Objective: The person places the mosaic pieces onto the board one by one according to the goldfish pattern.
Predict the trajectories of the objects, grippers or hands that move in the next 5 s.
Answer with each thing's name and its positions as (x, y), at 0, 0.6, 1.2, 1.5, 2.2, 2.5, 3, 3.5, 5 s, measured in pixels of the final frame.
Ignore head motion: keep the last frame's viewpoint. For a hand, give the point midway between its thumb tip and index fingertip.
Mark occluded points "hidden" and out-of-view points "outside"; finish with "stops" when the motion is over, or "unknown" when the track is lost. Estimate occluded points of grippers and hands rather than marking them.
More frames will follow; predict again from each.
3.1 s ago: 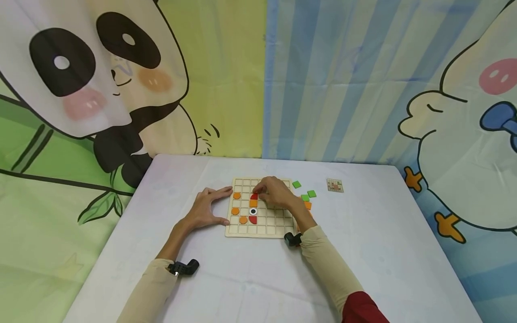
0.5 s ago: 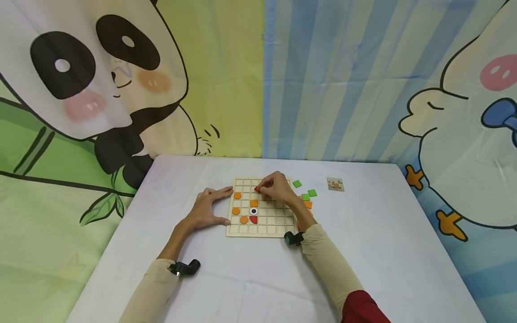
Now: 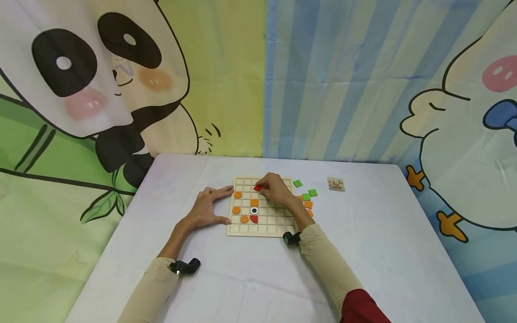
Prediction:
right hand: (256, 188) (252, 192) (253, 195) (255, 193) (257, 194) (262, 195) (285, 197) (308, 214) (300, 217)

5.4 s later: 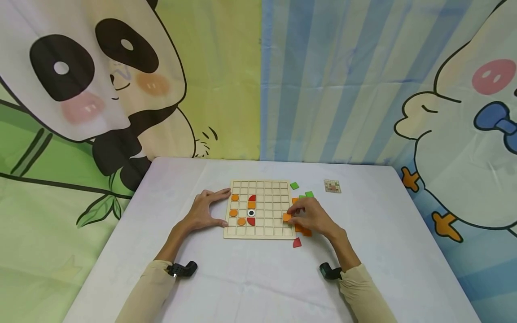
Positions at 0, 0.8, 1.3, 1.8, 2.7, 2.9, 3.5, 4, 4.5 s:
orange square mosaic tile: (287, 217) (269, 221) (265, 221) (263, 222) stops
right hand: (285, 221) (267, 223) (263, 224) (261, 224) (261, 223) (261, 223) (257, 224) (257, 224) (273, 213)

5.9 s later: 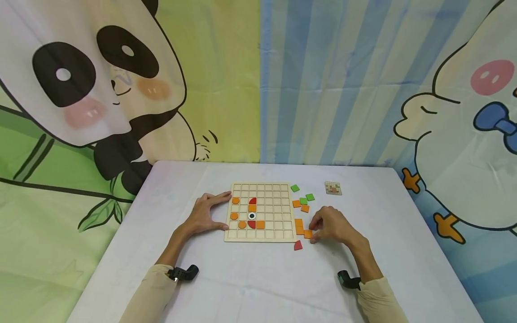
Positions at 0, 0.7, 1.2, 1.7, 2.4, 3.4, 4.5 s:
orange square mosaic tile: (308, 234) (309, 231) (306, 227) (299, 223) (285, 221) (271, 217) (265, 216)
right hand: (308, 236) (309, 235) (306, 231) (298, 227) (283, 225) (269, 221) (265, 219)

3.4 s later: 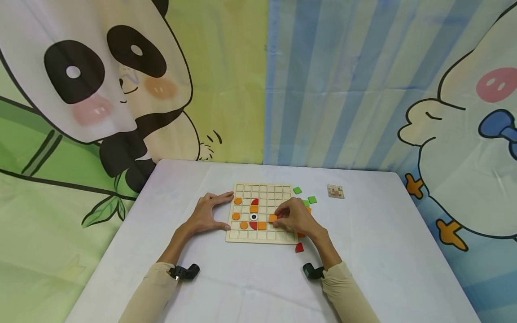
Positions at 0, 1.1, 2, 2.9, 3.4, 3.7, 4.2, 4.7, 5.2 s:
orange square mosaic tile: (273, 218) (267, 217) (264, 217) stops
right hand: (271, 222) (267, 220) (263, 219) (262, 219) (266, 216) (280, 211) (305, 213) stops

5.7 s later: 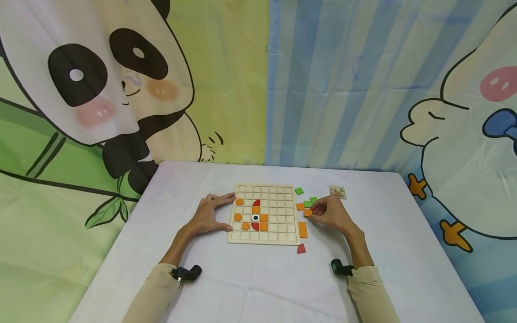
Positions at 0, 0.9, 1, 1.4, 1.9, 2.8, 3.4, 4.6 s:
orange square mosaic tile: (308, 213) (302, 212) (301, 212) (297, 211) (291, 210) (282, 211) (275, 210) (267, 210)
right hand: (308, 216) (302, 216) (301, 216) (297, 215) (291, 214) (281, 214) (274, 212) (266, 212)

